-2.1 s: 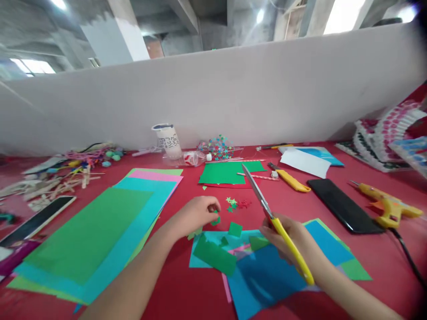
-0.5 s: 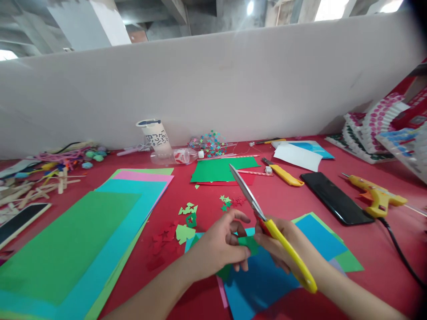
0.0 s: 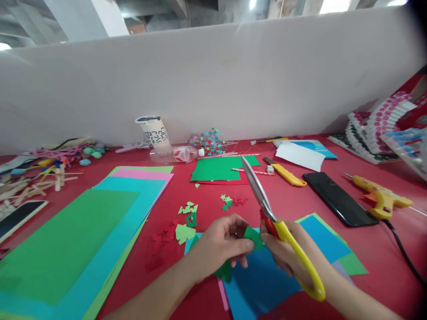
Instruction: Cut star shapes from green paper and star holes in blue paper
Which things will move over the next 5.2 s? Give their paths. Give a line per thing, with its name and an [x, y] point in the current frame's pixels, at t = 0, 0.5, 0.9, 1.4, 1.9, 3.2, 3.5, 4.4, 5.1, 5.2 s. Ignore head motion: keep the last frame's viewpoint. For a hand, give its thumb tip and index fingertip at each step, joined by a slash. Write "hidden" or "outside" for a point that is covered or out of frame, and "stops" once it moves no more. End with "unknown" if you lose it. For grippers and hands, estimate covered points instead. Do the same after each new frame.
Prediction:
yellow-handled scissors: [277, 225] [281, 224] [269, 236] [265, 245] [265, 246] [264, 248] [265, 247] [270, 245] stops
small green paper square: [254, 238] [254, 235] [214, 195] [210, 196] [215, 201] [214, 202] [214, 201] [217, 202] stops
left hand: [257, 244]/[252, 236] [255, 233]/[253, 241] [217, 197]/[216, 206] [214, 197]/[215, 204] [220, 201]/[218, 210] [219, 201]/[218, 212] [219, 200]/[219, 211] [216, 200]/[218, 207] [218, 203]/[219, 212] [219, 203]/[218, 212]
right hand: [258, 235]/[267, 242] [258, 230]/[267, 241] [257, 250]/[270, 260] [258, 261]/[257, 268] [255, 260]/[266, 271] [252, 256]/[264, 272] [253, 256]/[267, 271] [261, 260]/[256, 258] [263, 259]/[260, 267] [260, 258]/[258, 266]

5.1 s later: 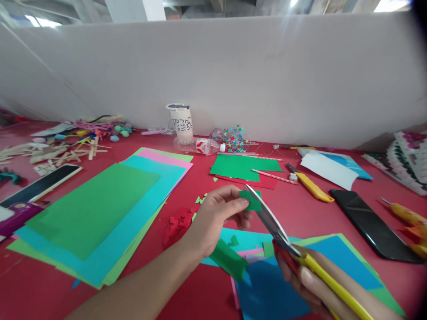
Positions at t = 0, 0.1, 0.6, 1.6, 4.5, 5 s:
small green paper square: [251, 200] [250, 199] [250, 200] [250, 199] [236, 190] [236, 190]
left hand: [249, 199]/[249, 208] [249, 199]/[248, 208] [248, 199]/[248, 210] [249, 199]/[245, 211] [239, 194]/[235, 203] [239, 194]/[238, 200]
right hand: [289, 267]/[279, 273] [288, 264]/[278, 272] [286, 262]/[281, 267] [283, 259]/[285, 282] [279, 264]/[282, 280] unknown

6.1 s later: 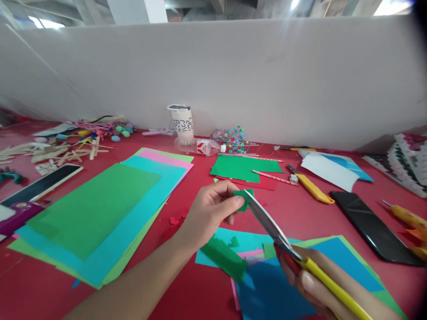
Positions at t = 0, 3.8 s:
right hand: [293, 273]/[278, 259] [287, 262]/[291, 283]

